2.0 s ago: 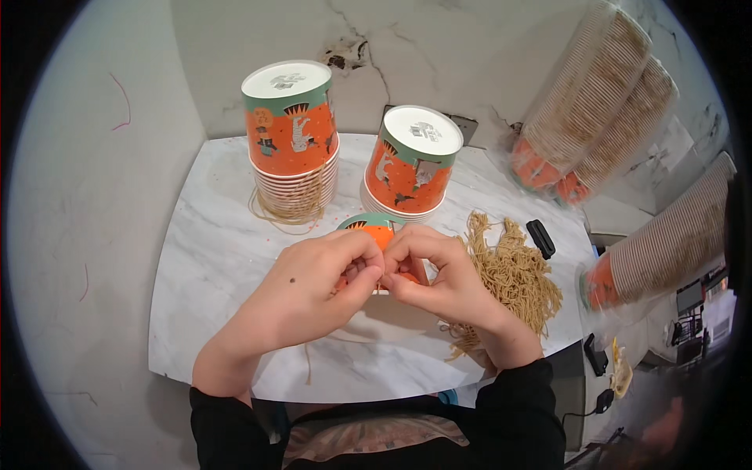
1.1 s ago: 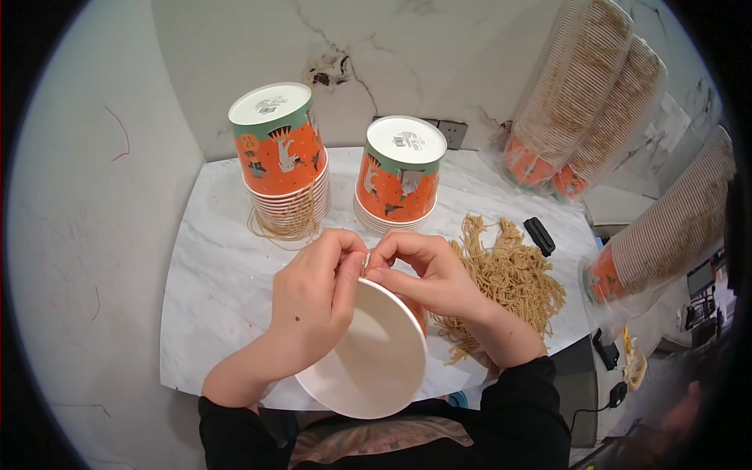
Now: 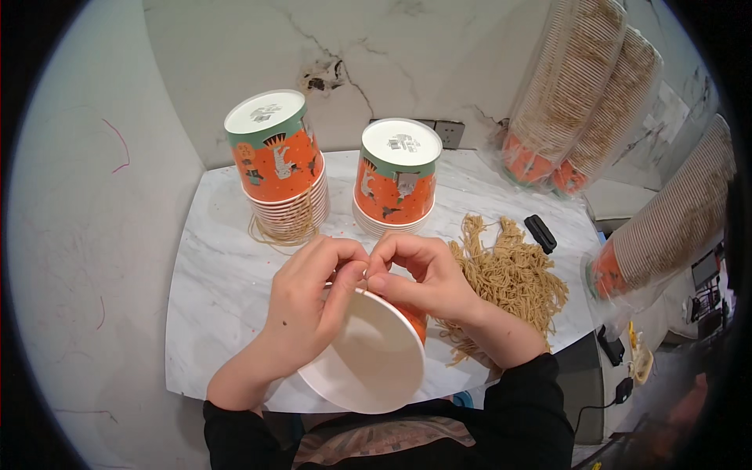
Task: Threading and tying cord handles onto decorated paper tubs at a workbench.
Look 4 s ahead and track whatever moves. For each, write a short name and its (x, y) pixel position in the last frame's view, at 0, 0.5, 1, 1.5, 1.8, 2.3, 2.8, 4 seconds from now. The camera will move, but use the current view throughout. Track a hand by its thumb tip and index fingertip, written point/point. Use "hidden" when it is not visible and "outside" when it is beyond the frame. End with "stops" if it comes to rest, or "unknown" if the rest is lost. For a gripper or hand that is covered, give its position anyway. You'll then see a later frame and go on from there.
orange decorated paper tub: (367, 341) (369, 335) (363, 272) (358, 281) (358, 281) (358, 281) (358, 281) (361, 272)
tan cord handle: (363, 276) (361, 264) (296, 271) (333, 319) (360, 293) (361, 297) (361, 286) (365, 275)
left hand: (356, 266)/(356, 260) (342, 258)/(343, 246) (193, 341)/(200, 337) (347, 293)/(366, 264) (339, 301)/(344, 280) (350, 287)/(353, 279) (342, 299)/(349, 295) (326, 284)/(353, 242)
right hand: (373, 281)/(371, 275) (372, 273)/(369, 276) (395, 204)/(390, 213) (380, 265)/(365, 223) (384, 292)/(384, 284) (364, 309)/(354, 264) (377, 283)/(372, 280) (384, 292)/(374, 288)

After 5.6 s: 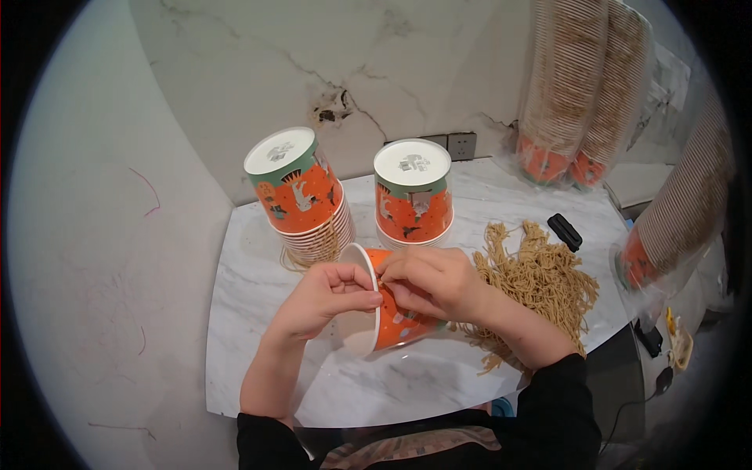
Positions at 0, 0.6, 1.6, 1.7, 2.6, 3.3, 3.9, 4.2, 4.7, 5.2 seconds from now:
orange decorated paper tub: (392, 300) (385, 282) (374, 298) (373, 299) (364, 303) (364, 309) (361, 312) (362, 305) (349, 298) (344, 297)
tan cord handle: (383, 282) (384, 271) (383, 277) (384, 277) (383, 282) (384, 320) (383, 331) (371, 310) (362, 326) (361, 325)
left hand: (374, 295)/(376, 289) (374, 295)/(360, 287) (378, 335)/(378, 316) (380, 337)/(380, 317) (371, 332)/(378, 322) (367, 343)/(361, 339) (372, 338)/(374, 326) (360, 316)/(359, 305) (347, 360)/(343, 334) (366, 355)/(370, 277)
right hand: (395, 286)/(394, 278) (396, 287)/(392, 279) (396, 321)/(383, 312) (398, 324)/(383, 314) (397, 328)/(377, 318) (399, 330)/(382, 312) (391, 333)/(378, 320) (399, 318)/(379, 311) (404, 317)/(383, 309) (404, 319)/(385, 306)

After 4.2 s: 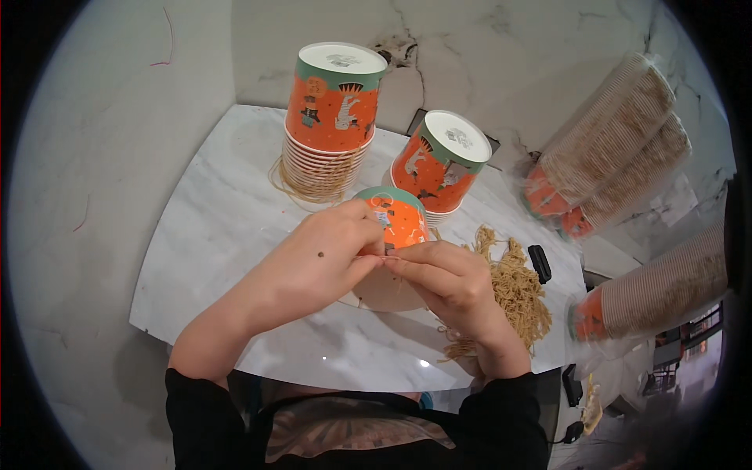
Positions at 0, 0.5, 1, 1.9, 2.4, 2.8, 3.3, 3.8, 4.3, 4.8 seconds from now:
orange decorated paper tub: (381, 249) (363, 237) (356, 234) (360, 240) (374, 253) (376, 258) stops
tan cord handle: (385, 258) (370, 272) (369, 271) (369, 265) (382, 268) (373, 266) (378, 265) (392, 283) (371, 287) (377, 284)
left hand: (375, 260)/(377, 248) (345, 306)/(348, 274) (378, 306)/(403, 222) (354, 266)/(349, 259) (377, 279)/(379, 270) (385, 269)/(382, 263) (391, 272)/(395, 260) (382, 289)/(388, 287) (394, 273)/(392, 271) (391, 273)/(388, 271)
right hand: (406, 277)/(395, 262) (411, 277)/(397, 262) (410, 280)/(400, 260) (396, 284)/(384, 267) (403, 271)/(401, 254) (408, 277)/(402, 260) (409, 277)/(407, 250) (408, 285)/(415, 275) (388, 302)/(408, 279) (393, 289)/(405, 281)

